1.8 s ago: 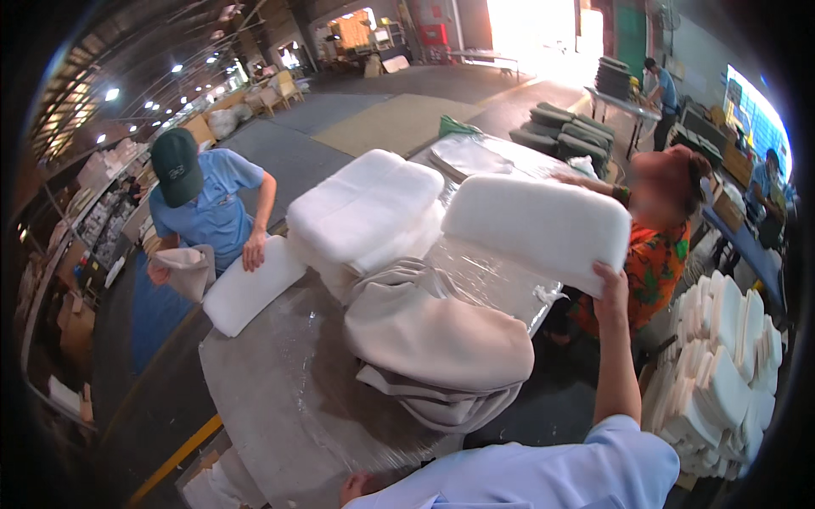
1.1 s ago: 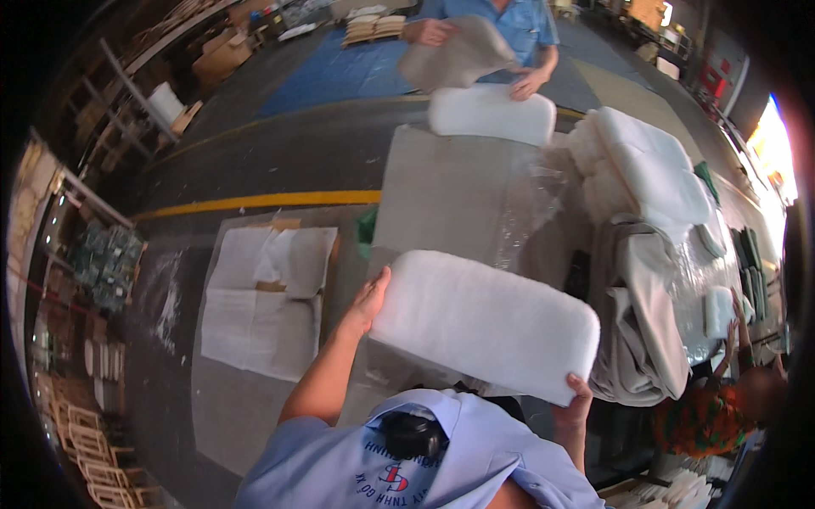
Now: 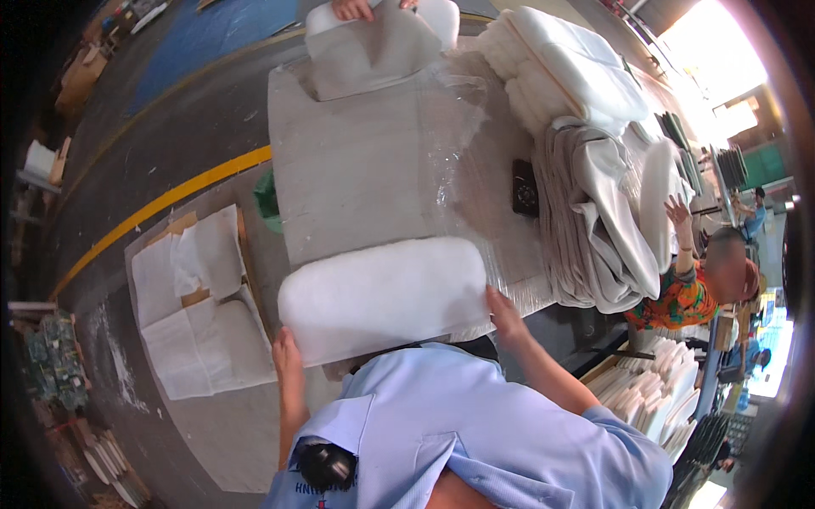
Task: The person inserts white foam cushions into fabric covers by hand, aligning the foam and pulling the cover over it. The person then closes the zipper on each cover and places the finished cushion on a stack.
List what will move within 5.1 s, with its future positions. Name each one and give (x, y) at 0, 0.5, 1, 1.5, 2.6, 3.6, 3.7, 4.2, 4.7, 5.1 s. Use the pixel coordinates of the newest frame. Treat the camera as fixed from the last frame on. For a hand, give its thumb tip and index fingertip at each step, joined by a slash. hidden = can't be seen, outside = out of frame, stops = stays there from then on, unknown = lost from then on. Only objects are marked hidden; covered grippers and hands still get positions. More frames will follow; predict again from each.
white foam cushion: (385, 298) (385, 296) (388, 289) (394, 329) (402, 319) (404, 317) (404, 314) (402, 323) (401, 334) (398, 331)
beige fabric cover: (616, 210) (616, 210) (616, 210) (616, 210) (616, 210) (677, 195) (671, 194) (603, 178) (438, 265) (441, 215)
left hand: (279, 322)/(291, 320) (265, 321)/(284, 321) (264, 286)/(283, 292) (280, 328)/(293, 335) (386, 357)/(383, 313) (395, 352)/(391, 312) (397, 349)/(393, 309) (397, 358)/(396, 320) (385, 340)/(375, 311) (285, 231)/(304, 219)
right hand: (495, 284)/(485, 285) (503, 271)/(486, 281) (487, 236)/(470, 244) (509, 289)/(489, 287) (536, 217)/(554, 182) (732, 208)/(719, 189) (742, 216)/(731, 191) (693, 193)/(703, 171) (576, 130)/(584, 131) (654, 197)/(639, 225)

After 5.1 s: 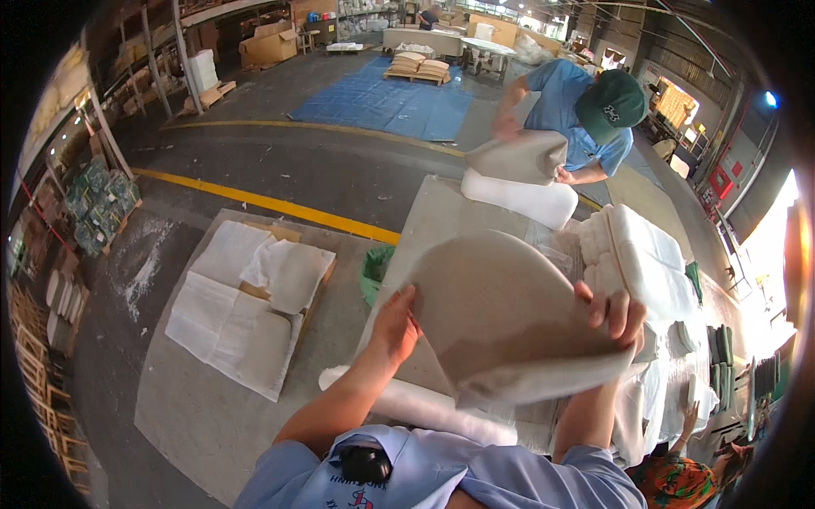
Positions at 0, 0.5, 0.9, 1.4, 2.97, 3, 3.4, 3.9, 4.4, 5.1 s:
beige fabric cover: (512, 318) (512, 277) (495, 311) (481, 321) (546, 386) (552, 389) (525, 416) (493, 386) (489, 399) (484, 392)
left hand: (410, 283)/(422, 286) (481, 263)/(477, 281) (446, 290)/(436, 290) (438, 314)/(427, 315) (488, 343)/(534, 343) (489, 345)/(535, 347) (440, 380)/(473, 377) (404, 368)/(422, 368) (375, 364)/(389, 377) (377, 392)/(386, 391)
right hand: (630, 323)/(622, 346) (568, 304)/(566, 287) (544, 319)/(547, 307) (539, 332)/(543, 333) (622, 366)/(622, 361) (631, 370)/(631, 364) (588, 407)/(600, 399) (412, 339)/(402, 354) (405, 405)/(410, 400) (387, 372)/(396, 383)

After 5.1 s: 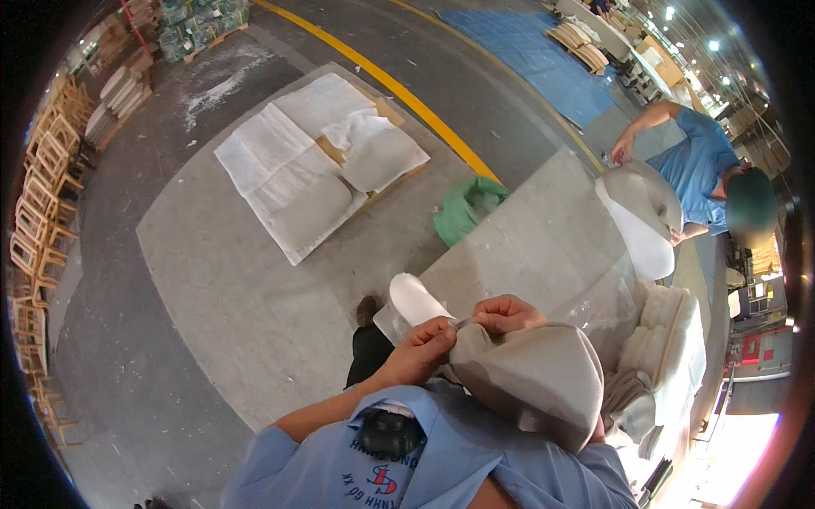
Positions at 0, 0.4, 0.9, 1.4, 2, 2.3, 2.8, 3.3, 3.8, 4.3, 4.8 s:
beige fabric cover: (532, 379) (506, 365) (454, 334) (447, 323) (467, 331) (482, 325) (496, 318) (486, 320) (435, 307) (467, 391) (450, 379)
left hand: (450, 329)/(459, 332) (428, 315)/(440, 321) (380, 285)/(388, 291) (394, 286)/(397, 276) (389, 298)/(397, 283) (380, 299)/(392, 288) (400, 298)/(409, 290) (400, 275)/(411, 273) (426, 228)/(440, 231) (464, 394)/(482, 401) (477, 390)/(474, 390)
right hand: (475, 314)/(472, 329) (446, 304)/(443, 306) (408, 288)/(405, 277) (424, 268)/(426, 252) (558, 413)/(560, 380) (587, 388)/(587, 388) (581, 397)/(585, 393) (541, 438)/(556, 430) (460, 437)/(474, 435) (457, 438)/(474, 443) (448, 423)/(462, 384)

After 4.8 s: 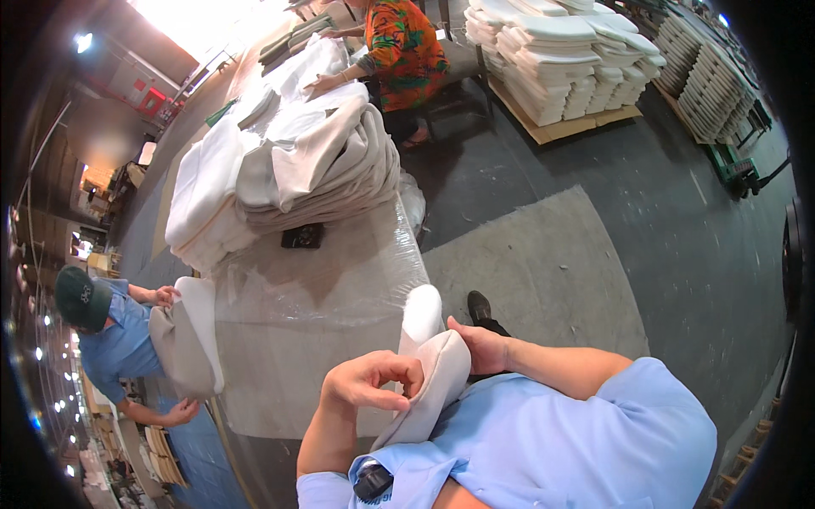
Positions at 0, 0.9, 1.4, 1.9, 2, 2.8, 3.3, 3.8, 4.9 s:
white foam cushion: (419, 321) (419, 321) (419, 321) (419, 321) (419, 321) (419, 321) (419, 321) (419, 321) (414, 299)
beige fabric cover: (427, 388) (415, 402) (416, 402) (408, 408) (404, 409) (396, 411) (396, 411) (400, 408) (396, 376)
left hand: (406, 406)/(409, 396) (435, 374)/(421, 343) (428, 384)/(421, 364) (416, 343)/(416, 364) (421, 338)/(415, 363) (427, 364)/(420, 364) (429, 357)/(423, 354) (437, 352)/(431, 347) (421, 318)/(424, 302)
right hand: (448, 316)/(419, 342) (450, 329)/(418, 342) (438, 321)/(410, 335) (437, 362)/(422, 357) (431, 364)/(422, 354) (443, 369)/(442, 360) (439, 369)/(442, 358) (439, 356)/(437, 354) (426, 321)/(417, 319)

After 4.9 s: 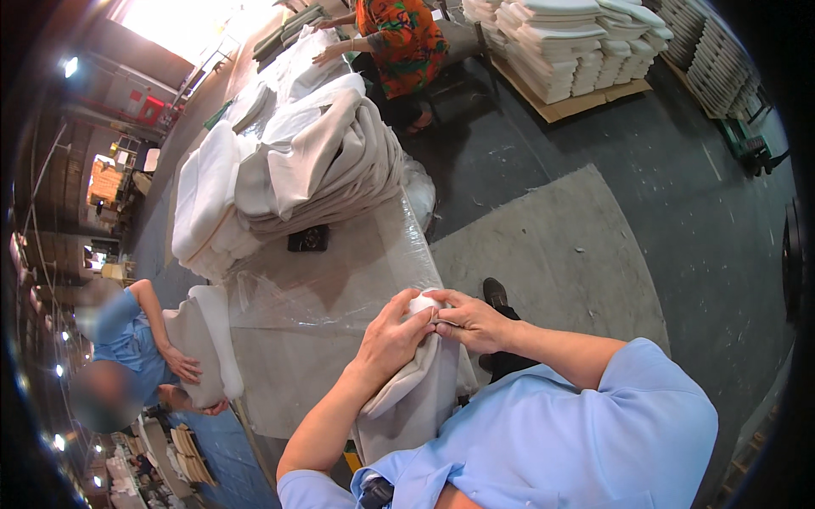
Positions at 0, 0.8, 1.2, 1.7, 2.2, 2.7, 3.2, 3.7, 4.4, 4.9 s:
white foam cushion: (423, 305) hidden hidden hidden hidden hidden hidden hidden (246, 367) (366, 291)
beige fabric cover: (407, 388) (408, 355) (415, 357) (438, 368) (455, 377) (452, 378) (449, 375) (418, 396) (329, 367) (392, 379)
left hand: (431, 327)/(433, 311) (431, 289)/(433, 292) (438, 295)/(442, 300) (455, 298)/(453, 302) (460, 291)/(458, 294) (430, 339)/(428, 346) (407, 379)/(408, 382) (380, 396)/(385, 397) (325, 390)/(313, 387) (375, 360)/(391, 355)
right hand: (436, 331)/(427, 327) (440, 287)/(436, 302) (448, 294)/(442, 313) (462, 299)/(456, 313) (467, 292)/(462, 306) (463, 291)/(460, 299) (465, 288)/(460, 286) (432, 402)/(384, 400) (343, 377)/(331, 346) (423, 364)/(415, 346)

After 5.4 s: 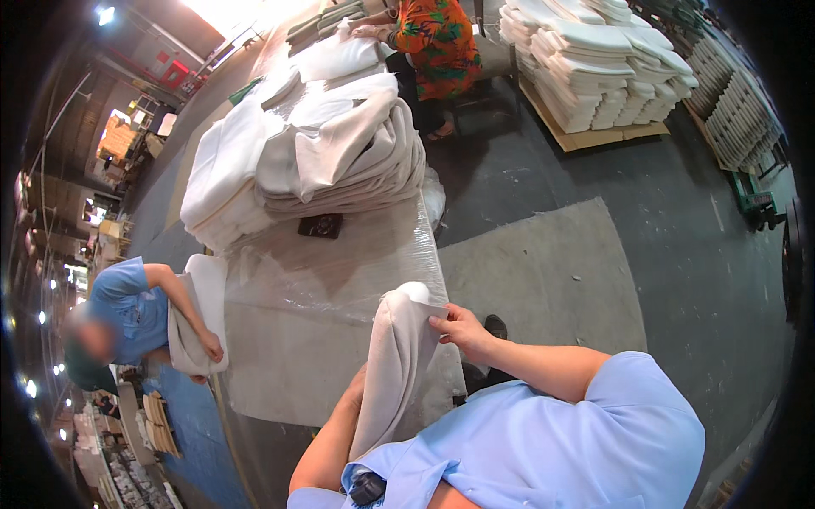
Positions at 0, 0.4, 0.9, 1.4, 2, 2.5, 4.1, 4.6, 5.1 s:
white foam cushion: (413, 295) (445, 303) (458, 300) (458, 316) (466, 317) (457, 313) (389, 371) (462, 333) (371, 373)
beige fabric cover: (395, 372) (413, 374) (431, 375) (457, 381) (466, 374) (456, 367) (464, 378) (460, 387) (466, 391)
left hand: (392, 356)/(409, 360) (405, 354)/(413, 358) (431, 337)/(427, 344) (437, 341)/(436, 351) (443, 330)/(436, 340) (442, 333)/(442, 329) (451, 349)/(452, 343) (465, 343)/(462, 345) (484, 332)/(474, 339)
right hand: (429, 317)/(428, 316) (458, 326)/(457, 323) (488, 306)/(462, 312) (486, 316)/(462, 330) (492, 340)/(476, 351) (482, 303)/(482, 303) (470, 331)/(474, 331) (474, 333)/(483, 334) (493, 327)/(499, 335)

